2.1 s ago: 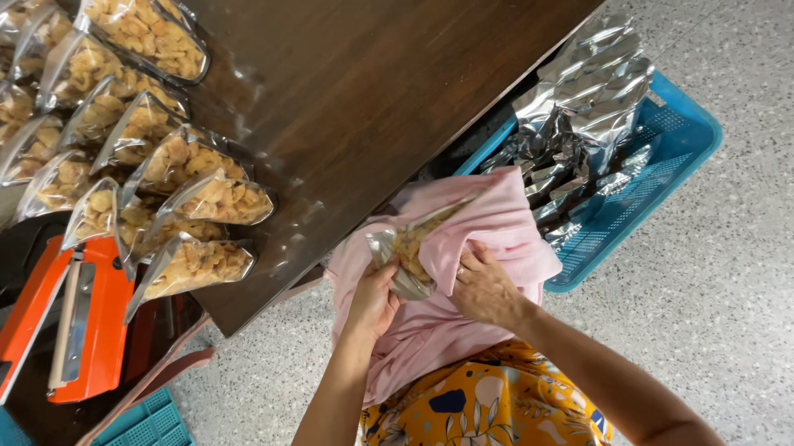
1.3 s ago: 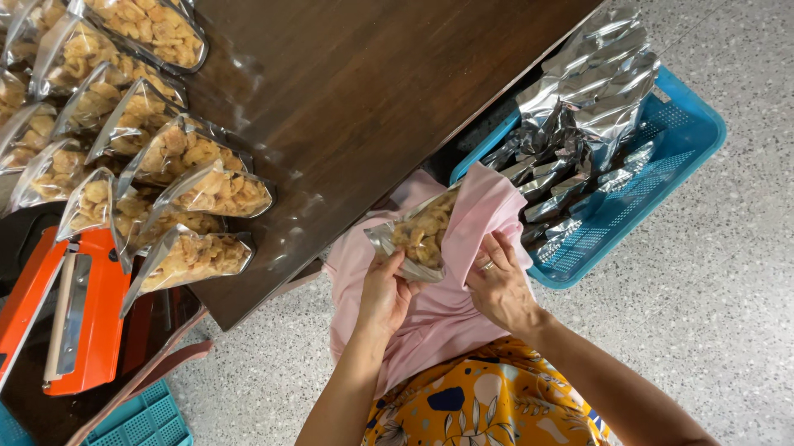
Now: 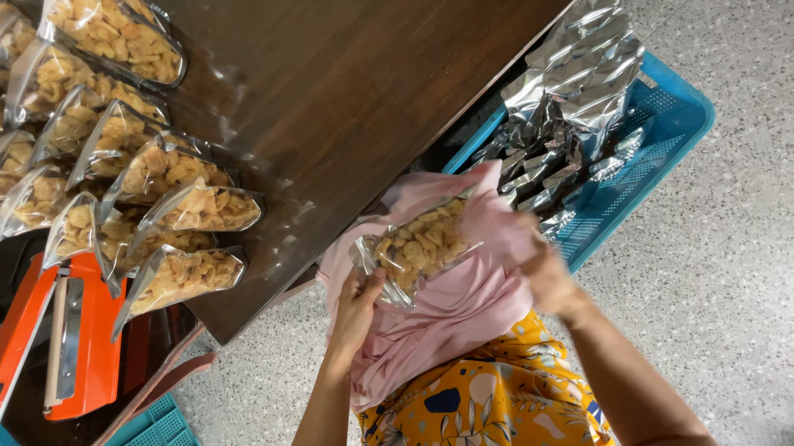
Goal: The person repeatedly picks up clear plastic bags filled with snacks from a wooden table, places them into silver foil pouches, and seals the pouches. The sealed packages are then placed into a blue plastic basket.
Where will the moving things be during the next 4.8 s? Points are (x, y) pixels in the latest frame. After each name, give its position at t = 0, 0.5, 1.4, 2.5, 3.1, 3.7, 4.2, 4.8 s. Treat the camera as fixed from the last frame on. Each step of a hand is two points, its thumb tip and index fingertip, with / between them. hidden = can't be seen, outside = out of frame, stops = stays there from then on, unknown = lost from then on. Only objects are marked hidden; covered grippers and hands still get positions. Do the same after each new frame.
pink cloth: (447, 291) (437, 297) (441, 302) (474, 271) (444, 296) (449, 296) (460, 277) (446, 307)
foil-backed snack pouch: (419, 245) (424, 245) (413, 269) (424, 248) (418, 244) (403, 278) (392, 283) (427, 271)
left hand: (380, 272)/(384, 259) (376, 274)/(381, 263) (389, 296)/(394, 287) (374, 273)/(383, 265) (368, 278)/(375, 266) (377, 302)/(383, 293) (380, 306)/(375, 304) (437, 224)/(438, 212)
right hand: (513, 254)/(494, 240) (520, 195)/(506, 199) (435, 221)/(431, 212) (611, 249)/(566, 231) (490, 216)/(479, 219) (429, 239)/(433, 231) (523, 201)/(509, 199) (488, 267)/(496, 267)

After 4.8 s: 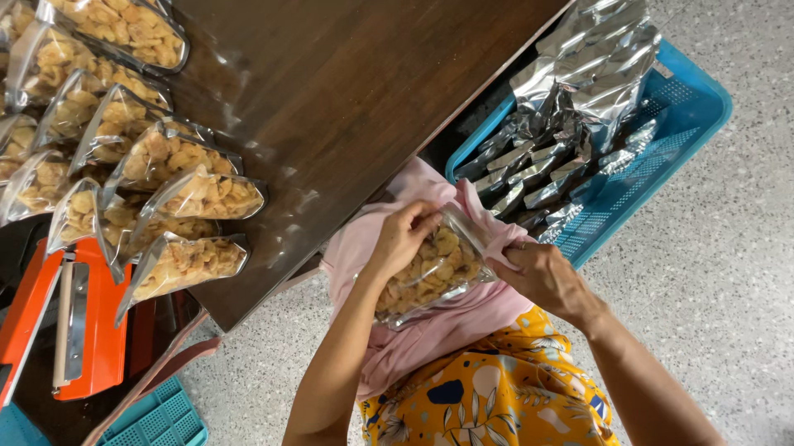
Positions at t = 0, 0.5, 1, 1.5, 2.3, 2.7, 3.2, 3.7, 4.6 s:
pink cloth: (447, 304) (452, 303) (446, 310) (465, 292) (462, 291) (445, 308) stops
foil-backed snack pouch: (428, 266) (420, 265) (429, 274) (419, 272) (422, 280) (415, 280) (424, 275) (432, 274) (412, 287)
left hand: (439, 220)/(439, 207) (426, 210)/(426, 208) (429, 217)/(432, 214) (428, 215)/(420, 216) (457, 226)/(425, 209) (452, 232)/(430, 205) (437, 227)/(431, 208) (439, 217)/(441, 213) (439, 236)/(447, 229)
right hand: (490, 264)/(498, 264) (484, 254)/(487, 252) (446, 215)/(455, 220) (535, 264)/(524, 267) (515, 252)/(506, 240) (464, 249)/(466, 223) (452, 227)/(457, 210) (448, 222)/(446, 218) (490, 261)/(490, 255)

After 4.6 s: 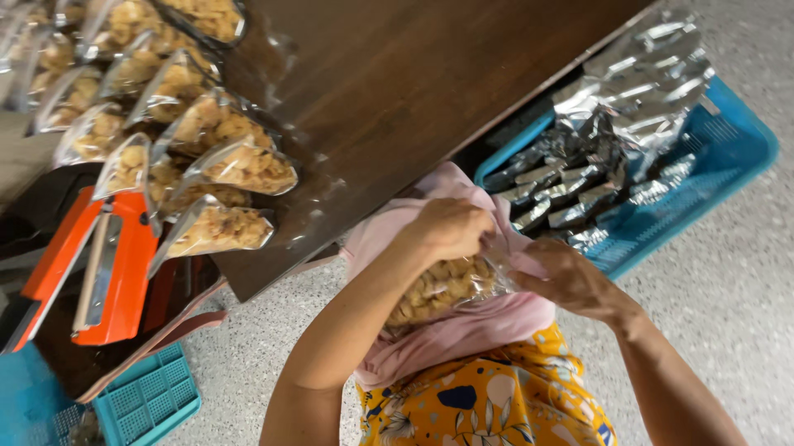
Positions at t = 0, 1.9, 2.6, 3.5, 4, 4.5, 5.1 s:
pink cloth: (453, 316) (420, 304) (420, 304) (440, 308) (514, 273) (470, 245) (479, 278)
foil-backed snack pouch: (444, 285) (210, 4) stops
foil-backed snack pouch: (658, 124) (672, 116) (541, 197) (456, 238) (464, 227) (425, 253) (461, 213)
right hand: (519, 276)/(519, 270) (660, 151)/(660, 139) (495, 242)/(476, 229) (529, 221)/(538, 221) (740, 225)/(694, 228) (434, 265)/(436, 258) (553, 273)/(537, 247)

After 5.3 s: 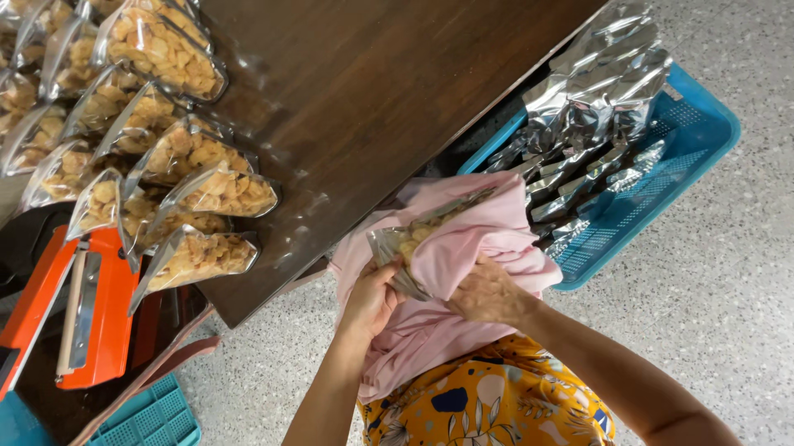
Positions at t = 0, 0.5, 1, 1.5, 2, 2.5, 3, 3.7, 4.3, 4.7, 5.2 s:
pink cloth: (453, 273) (449, 287) (443, 273) (455, 292) (443, 268) (454, 285) (449, 257) (452, 302) (458, 291) (452, 272) (458, 276)
foil-backed snack pouch: (424, 239) (431, 232) (411, 253) (440, 244) (405, 265) (450, 228) (401, 263) (432, 259) (442, 243) (407, 262) (412, 261)
left hand: (394, 258)/(403, 251) (391, 250)/(401, 243) (393, 276)/(402, 266) (392, 274)/(397, 270) (399, 278)/(401, 272) (402, 268)/(398, 269) (408, 300)/(409, 300) (401, 266)/(409, 257) (380, 262)/(384, 249) (384, 255)/(392, 246) (382, 254)/(387, 246)
right hand: (448, 292)/(440, 268) (471, 294)/(459, 286) (428, 290)/(433, 278) (573, 206)/(549, 210) (418, 271)/(426, 257) (573, 193)/(556, 186) (448, 317)/(476, 309) (481, 228)/(472, 220) (541, 199)/(522, 204) (443, 292)/(441, 283) (462, 292)/(462, 278)

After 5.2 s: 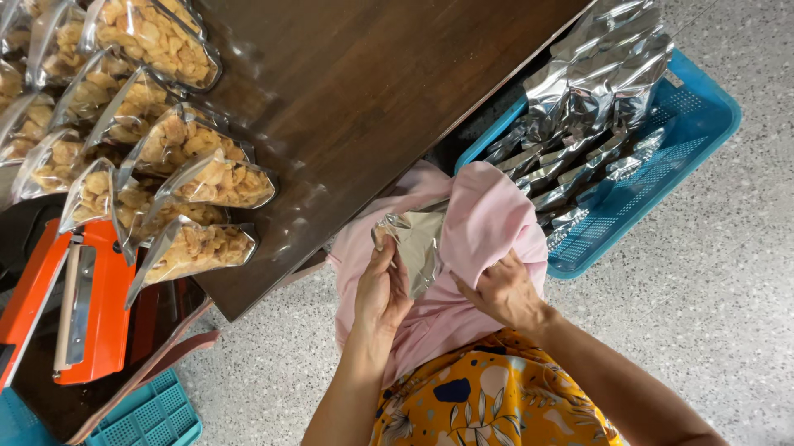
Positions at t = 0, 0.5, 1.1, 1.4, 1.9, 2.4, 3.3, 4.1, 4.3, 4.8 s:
pink cloth: (459, 266) (493, 260) (446, 295) (471, 263) (447, 295) (454, 295) (450, 304) (456, 300) (464, 293) (457, 293)
foil-backed snack pouch: (413, 248) (437, 241) (431, 250) (387, 274) (428, 240) (441, 263) stops
left hand: (383, 241)/(389, 233) (372, 248)/(381, 240) (367, 263)/(374, 251) (363, 289)/(375, 278) (501, 213)/(488, 213) (462, 213)/(455, 202) (448, 206)/(445, 203) (441, 210)/(443, 199) (466, 217)/(445, 201) (471, 221)/(446, 191)
right hand: (464, 278)/(464, 264) (608, 273)/(599, 245) (497, 200)/(479, 194) (571, 206)/(553, 201) (529, 222)/(508, 222) (516, 265)/(508, 263) (510, 265)/(521, 276) (518, 266)/(507, 265) (613, 274)/(592, 265) (514, 254)/(508, 239)

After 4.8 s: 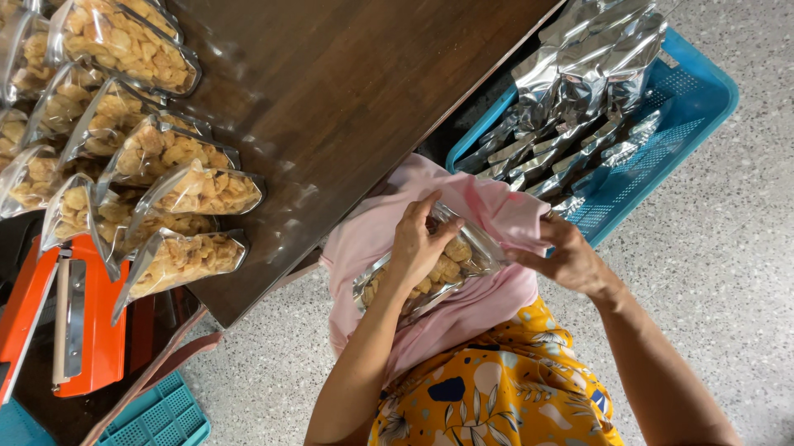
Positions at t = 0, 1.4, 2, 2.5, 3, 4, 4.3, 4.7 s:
pink cloth: (453, 297) (439, 304) (443, 302) (441, 302) (425, 280) stops
foil-backed snack pouch: (434, 266) (442, 273) (434, 271) (419, 292) (237, 73) (157, 64) stops
foil-backed snack pouch: (535, 77) (535, 77) (535, 77) (535, 77) (535, 77) (535, 77) (523, 90) (498, 153)
left hand: (464, 223)/(438, 193) (445, 218)/(446, 208) (441, 206)/(440, 208) (446, 245)/(447, 243) (166, 58)/(179, 63) (174, 54)/(143, 22) (329, 154)/(331, 138) (431, 230)/(413, 198)
right hand: (509, 256)/(502, 241) (457, 219)/(461, 206) (491, 257)/(488, 243) (491, 260)/(490, 240) (479, 249)/(483, 249) (536, 82)/(520, 63) (533, 104)/(528, 96) (493, 202)/(492, 205)

